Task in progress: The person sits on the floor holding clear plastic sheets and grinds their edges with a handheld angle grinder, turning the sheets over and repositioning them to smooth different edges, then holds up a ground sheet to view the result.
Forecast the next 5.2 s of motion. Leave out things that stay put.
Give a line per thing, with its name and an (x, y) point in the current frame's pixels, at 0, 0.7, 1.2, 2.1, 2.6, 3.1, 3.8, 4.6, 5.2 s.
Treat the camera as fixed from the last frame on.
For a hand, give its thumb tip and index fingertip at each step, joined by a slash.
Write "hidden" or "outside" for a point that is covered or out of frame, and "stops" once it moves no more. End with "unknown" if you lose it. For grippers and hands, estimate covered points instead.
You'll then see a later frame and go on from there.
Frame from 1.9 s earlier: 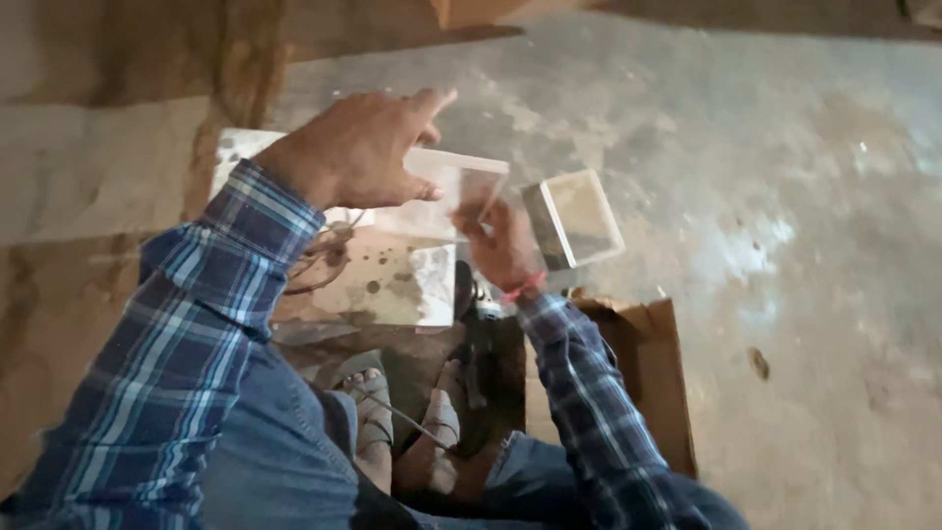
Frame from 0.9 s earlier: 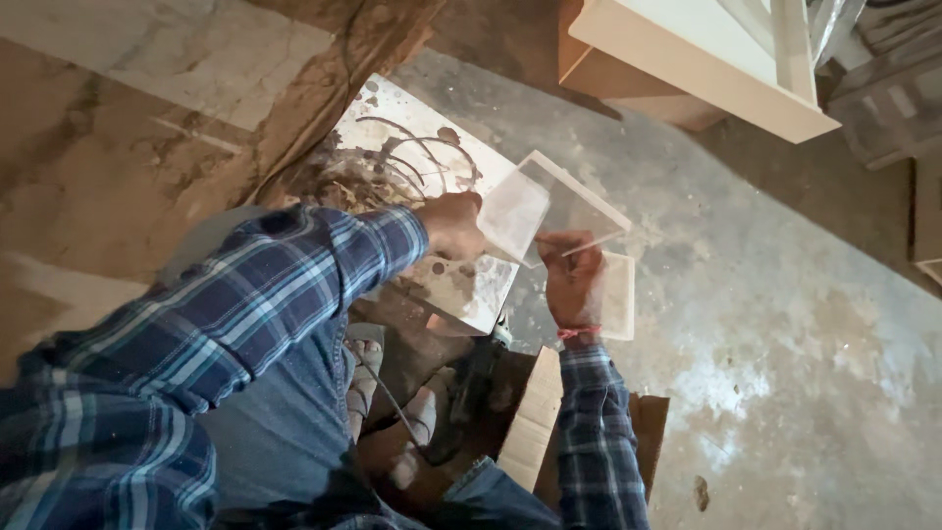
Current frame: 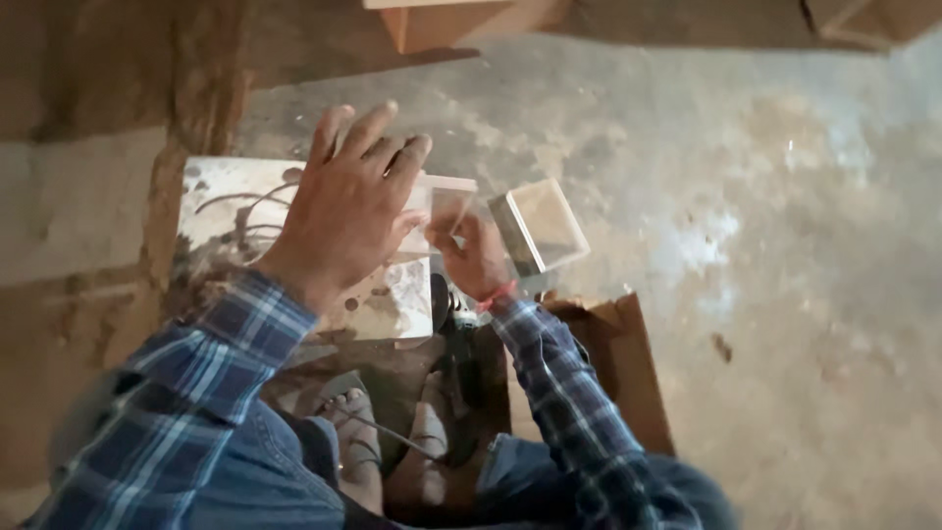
bunch of clear plastic sheets: (424, 213) (416, 223) (434, 221) (423, 223) (415, 221) (420, 216) (443, 181) (396, 227) (401, 225)
left hand: (419, 216)/(415, 140) (430, 208)/(409, 194) (431, 213)/(406, 194) (422, 208)/(411, 192) (419, 206)/(411, 200) (426, 206)/(415, 190) (413, 202)/(400, 189) (379, 230)/(370, 224) (379, 229)/(372, 223)
right hand: (436, 233)/(434, 222) (421, 273)/(456, 232) (448, 247)/(490, 193) (428, 265)/(461, 232) (429, 247)/(435, 225) (428, 240)/(429, 209) (432, 229)/(434, 220) (433, 240)/(436, 223) (432, 240)/(435, 221)

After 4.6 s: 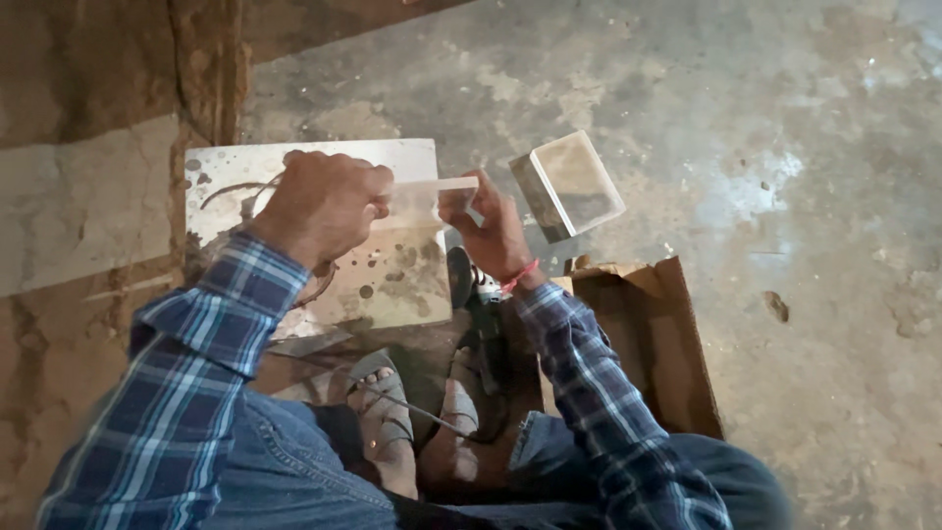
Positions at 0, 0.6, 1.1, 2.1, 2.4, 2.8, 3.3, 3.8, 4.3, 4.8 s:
bunch of clear plastic sheets: (405, 203) (409, 201) (408, 156) (367, 202) (372, 204) (386, 196) (372, 194) (392, 204) (392, 194) (420, 178)
left hand: (385, 209)/(376, 203) (386, 207)/(378, 201) (386, 172)/(381, 160) (381, 191)/(366, 153) (372, 195)/(358, 157) (374, 241)/(347, 220) (355, 210)/(311, 165) (381, 192)/(361, 183) (366, 198)/(364, 198) (428, 190)/(407, 157)
right hand: (446, 213)/(448, 195) (445, 214)/(446, 193) (519, 149)/(458, 170) (441, 182)/(404, 157) (425, 179)/(384, 149) (411, 180)/(382, 153) (417, 177)/(388, 154) (422, 187)/(401, 156) (424, 220)/(426, 208) (420, 216)/(428, 208)

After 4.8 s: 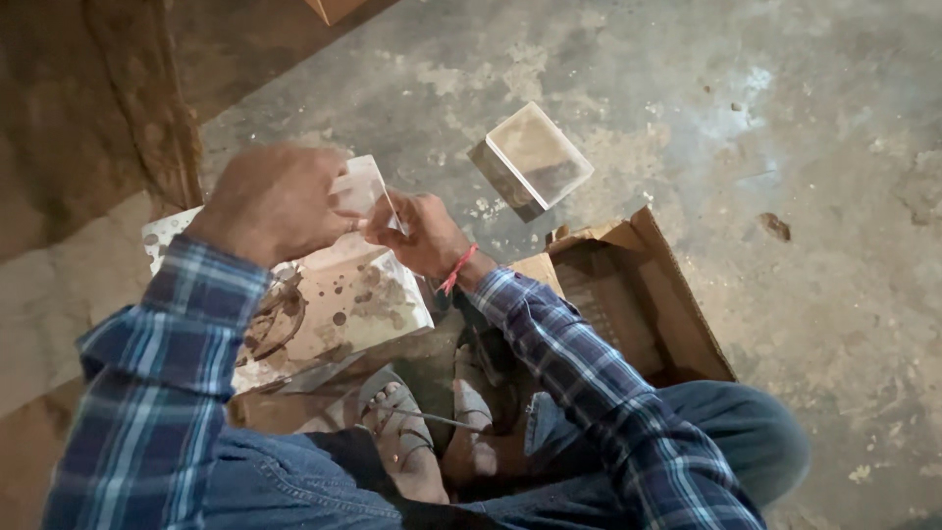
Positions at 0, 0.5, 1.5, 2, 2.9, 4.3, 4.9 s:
bunch of clear plastic sheets: (353, 199) (353, 223) (355, 217) (361, 210) stops
handheld angle grinder: (474, 321) (474, 321) (480, 317) (486, 283) (517, 339) (478, 259) (473, 259)
left hand: (358, 210)/(331, 183) (360, 219)/(331, 202) (348, 221)/(326, 175) (346, 205)/(326, 211) (340, 211)/(335, 202) (351, 212)/(339, 200) (352, 213)/(338, 195)
right hand: (367, 234)/(374, 224) (396, 265)/(401, 228) (471, 331)/(477, 343) (466, 314)/(473, 291) (535, 329)/(501, 345) (486, 244)/(468, 250) (473, 243)/(458, 258)

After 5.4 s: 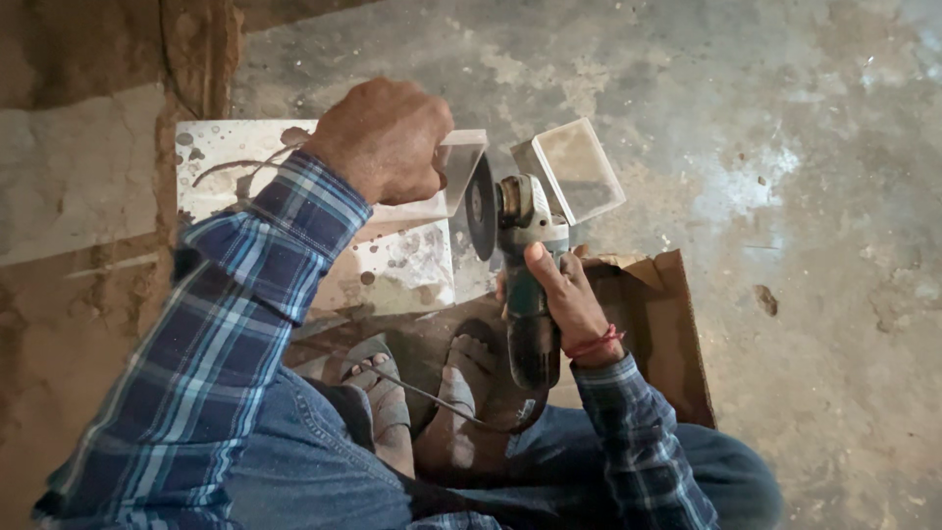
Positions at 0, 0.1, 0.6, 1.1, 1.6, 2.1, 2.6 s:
handheld angle grinder: (527, 268) (525, 269) (514, 274) (508, 277) (513, 272) (528, 265) (543, 257)
left hand: (418, 173)/(414, 158) (421, 167)/(413, 157) (426, 158)/(413, 155) (428, 154)/(411, 151) (427, 159)/(411, 154) (420, 174)/(414, 162) (425, 174)/(419, 147)
right hand: (533, 244)/(508, 263) (530, 247)/(506, 266) (516, 254)/(501, 270) (509, 254)/(494, 272) (514, 249)/(497, 267) (531, 242)/(508, 257) (557, 243)/(532, 239)

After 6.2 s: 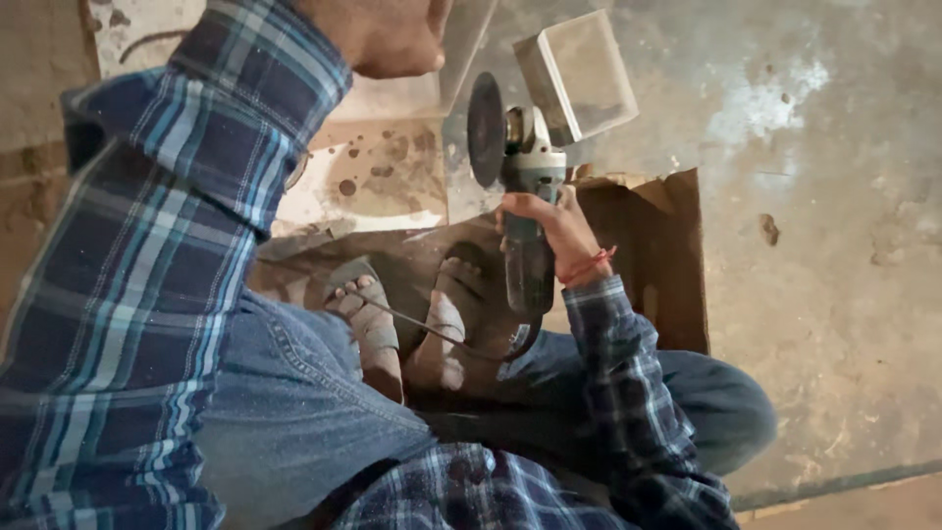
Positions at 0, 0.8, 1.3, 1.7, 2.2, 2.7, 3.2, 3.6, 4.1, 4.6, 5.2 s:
bunch of clear plastic sheets: (427, 77) (412, 53) (418, 49) (414, 48) (420, 57) (424, 52) (429, 48) (426, 47) (413, 48) (410, 53) (410, 57)
handheld angle grinder: (527, 191) (566, 263) (575, 256) (573, 240) (561, 211) (539, 167) (524, 176) (528, 178) (544, 188) (551, 153) (563, 136)
left hand: (419, 41)/(411, 27) (451, 37)/(441, 9) (442, 26)/outside (435, 23)/outside (413, 38)/(418, 17) (410, 8)/outside (404, 20)/(391, 7) (400, 21)/(384, 13) (397, 45)/(370, 37) (387, 35)/(373, 22) (403, 37)/(386, 5)
right hand: (513, 198)/(507, 199) (556, 256)/(542, 251) (563, 247)/(542, 242) (564, 241)/(557, 227) (551, 204)/(540, 207) (519, 171)/(514, 178) (504, 181)/(499, 188) (537, 166)/(506, 183) (563, 162)/(520, 193) (570, 122)/(524, 172) (594, 110)/(539, 134)

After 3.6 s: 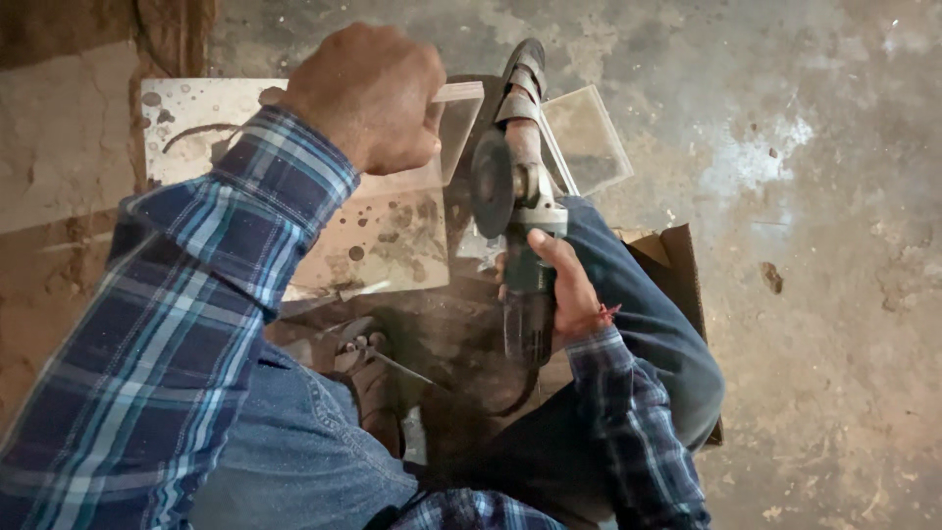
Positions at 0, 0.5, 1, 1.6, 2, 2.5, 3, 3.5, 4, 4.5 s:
handheld angle grinder: (527, 243) (542, 252) (544, 225) (554, 211) (556, 208) (543, 228) (530, 235) (520, 241) (511, 247) (509, 250)
left hand: (410, 119)/(397, 114) (408, 138)/(385, 133) (399, 132)/(388, 122) (413, 132)/(399, 107) (418, 137)/(403, 102) (403, 131)/(391, 109) (408, 132)/(395, 113) (403, 122)/(387, 117) (402, 117)/(376, 117) (397, 113)/(371, 123)
right hand: (534, 234)/(508, 247) (558, 229)/(520, 256) (558, 200)/(521, 240) (578, 191)/(533, 208) (577, 189)/(534, 202) (555, 211)/(520, 233) (535, 211)/(508, 251) (521, 217)/(500, 248) (512, 223)/(493, 253) (506, 228)/(490, 256)

